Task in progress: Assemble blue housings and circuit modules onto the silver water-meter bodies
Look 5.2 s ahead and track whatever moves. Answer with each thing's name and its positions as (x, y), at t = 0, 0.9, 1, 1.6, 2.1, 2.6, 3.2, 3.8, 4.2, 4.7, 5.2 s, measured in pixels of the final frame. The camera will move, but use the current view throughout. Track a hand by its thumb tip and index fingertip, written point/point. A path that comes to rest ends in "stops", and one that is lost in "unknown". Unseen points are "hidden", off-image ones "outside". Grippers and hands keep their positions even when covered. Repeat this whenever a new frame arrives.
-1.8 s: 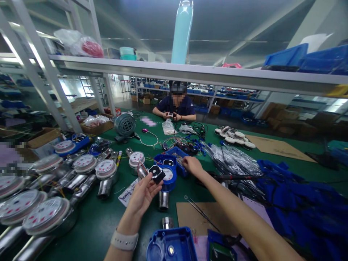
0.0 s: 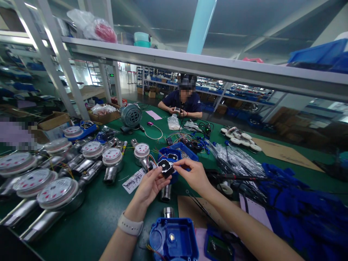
black module with white rim and wires: (166, 169) (161, 169) (161, 170) (162, 172) (164, 175) (161, 173) (160, 174) (160, 169) (160, 169) (164, 173) (157, 170)
right hand: (175, 166)/(173, 166) (186, 161)/(188, 159) (186, 161)/(188, 159) (186, 157)/(187, 156) (172, 167)/(172, 168) (186, 153)/(183, 153) (184, 161)/(186, 158) (185, 160)/(186, 158) (186, 154)/(188, 155) (171, 164)/(170, 166) (188, 153)/(186, 154)

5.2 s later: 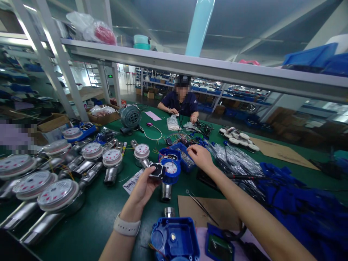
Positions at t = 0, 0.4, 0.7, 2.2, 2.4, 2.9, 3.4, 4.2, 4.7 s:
black module with white rim and wires: (157, 171) (155, 171) (157, 171) (165, 181) (172, 184) (190, 230) (182, 238) (179, 241) (181, 242)
left hand: (155, 168)/(158, 167) (157, 168)/(158, 169) (157, 167)/(157, 172) (168, 177)/(166, 186) (177, 187)/(175, 189) (172, 244)/(176, 193) outside/(155, 240) (177, 239)/(175, 228) (179, 245)/(175, 231)
right hand: (187, 153)/(185, 155) (186, 162)/(188, 161) (185, 161)/(186, 159) (175, 180)/(168, 163) (177, 193)/(166, 177) (193, 242)/(185, 225) (191, 255)/(180, 239) (184, 234)/(178, 218) (176, 234)/(178, 236)

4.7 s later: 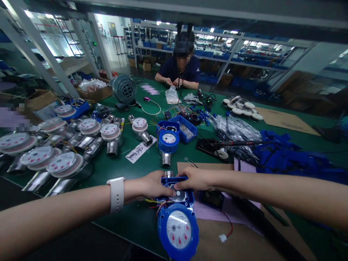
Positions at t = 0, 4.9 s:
black electric screwdriver: (261, 223) (248, 191)
right hand: (174, 189)/(176, 190) (213, 199)/(215, 184)

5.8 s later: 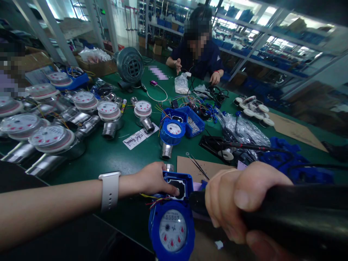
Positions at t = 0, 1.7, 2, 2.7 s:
left hand: (178, 195)/(168, 181) (178, 182)/(171, 181) unknown

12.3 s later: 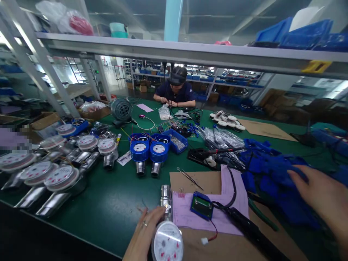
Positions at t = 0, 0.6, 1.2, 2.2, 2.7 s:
black electric screwdriver: (253, 233) (253, 233) (253, 233) (289, 216) (236, 170)
left hand: outside/(164, 212) (154, 206)/(151, 189) (163, 205)/(160, 196) (150, 202)/(151, 194) (143, 203)/(143, 188)
right hand: (286, 167)/(280, 166) (174, 203)/(172, 197) (174, 204)/(171, 201) (273, 220)/(268, 202) (217, 167)/(224, 161)

